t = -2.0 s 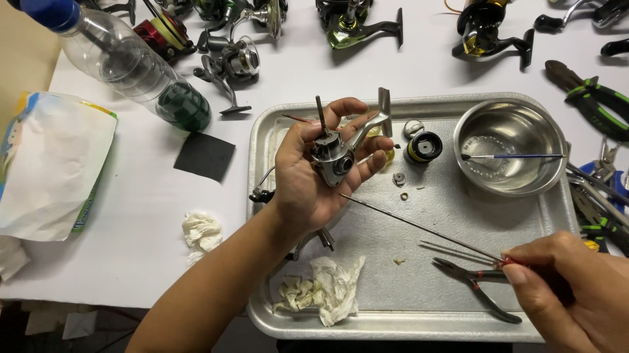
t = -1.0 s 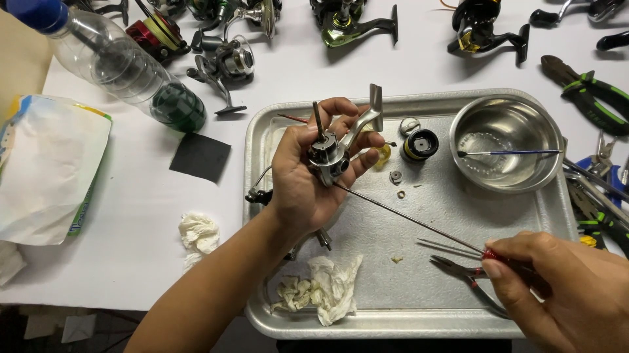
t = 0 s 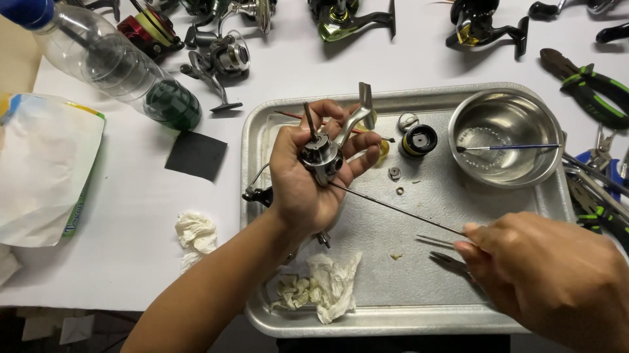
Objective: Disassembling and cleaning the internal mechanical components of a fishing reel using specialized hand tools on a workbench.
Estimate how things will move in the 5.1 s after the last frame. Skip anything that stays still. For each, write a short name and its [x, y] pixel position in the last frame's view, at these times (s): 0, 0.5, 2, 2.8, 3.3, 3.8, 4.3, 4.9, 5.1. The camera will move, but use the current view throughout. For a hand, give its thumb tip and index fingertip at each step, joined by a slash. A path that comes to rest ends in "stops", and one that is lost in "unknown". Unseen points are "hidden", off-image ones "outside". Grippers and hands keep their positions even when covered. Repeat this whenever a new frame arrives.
screwdriver with red and clear handle: [432, 225] [407, 210] [407, 215] [458, 223] [474, 235] [405, 232] stops
long steel screwdriver with dark handle: [442, 241] [442, 241] [442, 241] [442, 241] [442, 241] [442, 241] [459, 240] [410, 220] [407, 219]
left hand: [311, 130]/[337, 119] [301, 136]/[323, 121] [302, 129]/[329, 118] [308, 129]/[342, 123] [311, 135]/[341, 128] [315, 133]/[343, 127] [316, 133]/[348, 130] stops
right hand: [465, 255]/[471, 235] [449, 234]/[422, 225] [460, 244]/[417, 210] [475, 228]/[471, 220] [485, 240]/[490, 234] [504, 263]/[498, 243] [492, 253]/[478, 240] [443, 233]/[437, 223] [439, 232]/[434, 224]

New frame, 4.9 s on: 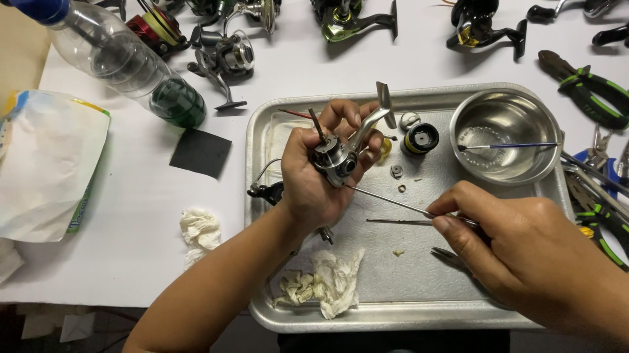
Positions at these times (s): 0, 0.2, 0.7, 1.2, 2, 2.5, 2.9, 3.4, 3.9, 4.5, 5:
long steel screwdriver with dark handle: [415, 210] [413, 209] [407, 207] [398, 203] [403, 199] [380, 202] [382, 208] [393, 197] [398, 192] [395, 189] [407, 191]
left hand: [320, 133]/[354, 125] [321, 134]/[353, 125] [322, 146]/[352, 133] [306, 132]/[333, 126] [310, 140]/[341, 133] [308, 137]/[328, 150] [316, 136]/[332, 151] [311, 137]/[332, 151] [308, 136]/[331, 149] [306, 134]/[328, 145] [305, 133]/[326, 146]
right hand: [444, 228]/[438, 219] [441, 227]/[435, 219] [435, 222]/[431, 223] [420, 230]/[434, 223] [427, 217]/[445, 213] [424, 226]/[439, 236] [414, 214]/[424, 229] [425, 198]/[452, 226] [429, 184]/[460, 224] [437, 173]/[443, 203] [430, 199]/[458, 206]

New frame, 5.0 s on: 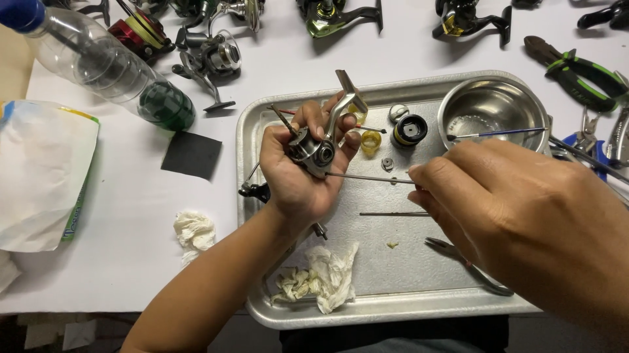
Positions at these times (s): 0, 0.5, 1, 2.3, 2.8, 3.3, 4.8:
long steel screwdriver with dark handle: [395, 180] [385, 182] [382, 182] [387, 177] [391, 177] [397, 176] [404, 174]
right hand: [417, 187]/[445, 192] [402, 183]/[434, 200] [400, 176]/[430, 200] [397, 186]/[427, 188] [393, 195]/[420, 170] [398, 193]/[430, 172] [408, 186]/[425, 171]

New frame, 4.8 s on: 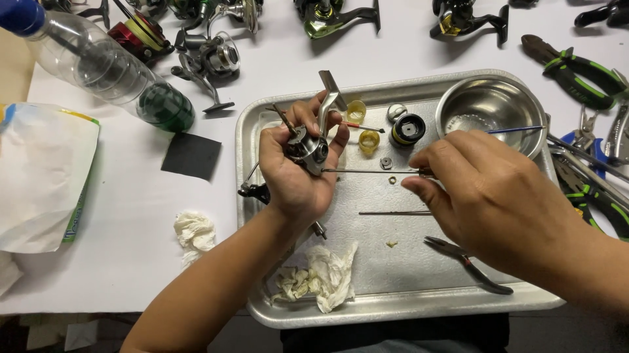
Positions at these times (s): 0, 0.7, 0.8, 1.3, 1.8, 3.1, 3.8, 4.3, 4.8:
silver fishing reel body: [309, 150] [311, 151] [313, 151] [314, 152] [313, 151] [321, 154] stops
left hand: [286, 128]/[310, 135] [289, 129]/[313, 137] [291, 130]/[314, 136] [293, 130]/[318, 138] [293, 129]/[315, 136] [302, 131]/[325, 142] stops
right hand: [405, 184]/[422, 170] [403, 193]/[421, 171] [407, 185]/[422, 175] [411, 185]/[423, 172] [409, 186]/[423, 164] [426, 187]/[424, 182] stops

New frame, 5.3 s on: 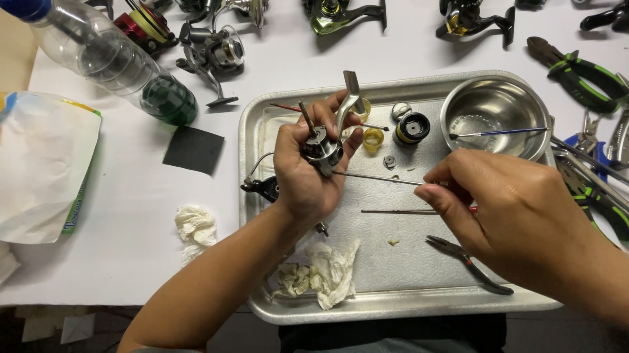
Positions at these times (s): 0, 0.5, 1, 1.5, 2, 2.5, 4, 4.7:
silver fishing reel body: [323, 150] [323, 149] [321, 147] [322, 147] [325, 147] [325, 147] [279, 127] [271, 126]
long steel screwdriver with dark handle: [411, 183] [413, 178] [413, 181] [414, 177] [383, 159] [359, 157] [379, 181] [367, 167]
left hand: [305, 127]/[329, 136] [304, 126]/[328, 133] [304, 124]/[326, 132] [303, 124]/[327, 133] [305, 122]/[327, 133] [305, 121]/[328, 131] [247, 112]/[274, 112] [236, 111]/[268, 109]
right hand: [423, 193]/[439, 191] [423, 188]/[443, 180] [421, 191]/[449, 184] [418, 188]/[427, 175] [385, 179]/[390, 176] [337, 174]/[344, 172] [389, 185]/[387, 175] [376, 162]/[375, 153]

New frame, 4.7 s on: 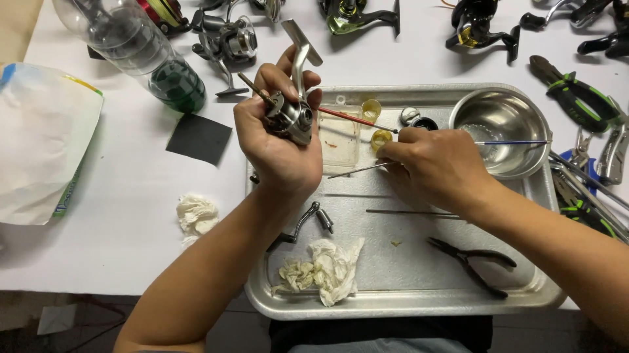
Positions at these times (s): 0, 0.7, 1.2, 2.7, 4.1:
silver fishing reel body: [292, 117] [325, 132] [340, 141] [346, 147] [350, 149]
long steel screwdriver with dark handle: [374, 167] [477, 152] [436, 179] [428, 183] [435, 168]
left hand: [259, 98]/[291, 100] [305, 104]/[327, 117] [323, 112]/[343, 124] [331, 129]/[357, 112] [335, 120]/[365, 125]
right hand: [383, 162]/[382, 154] [508, 187]/[485, 167] [467, 194]/[448, 193] [458, 186]/[438, 218] [460, 188]/[459, 174]

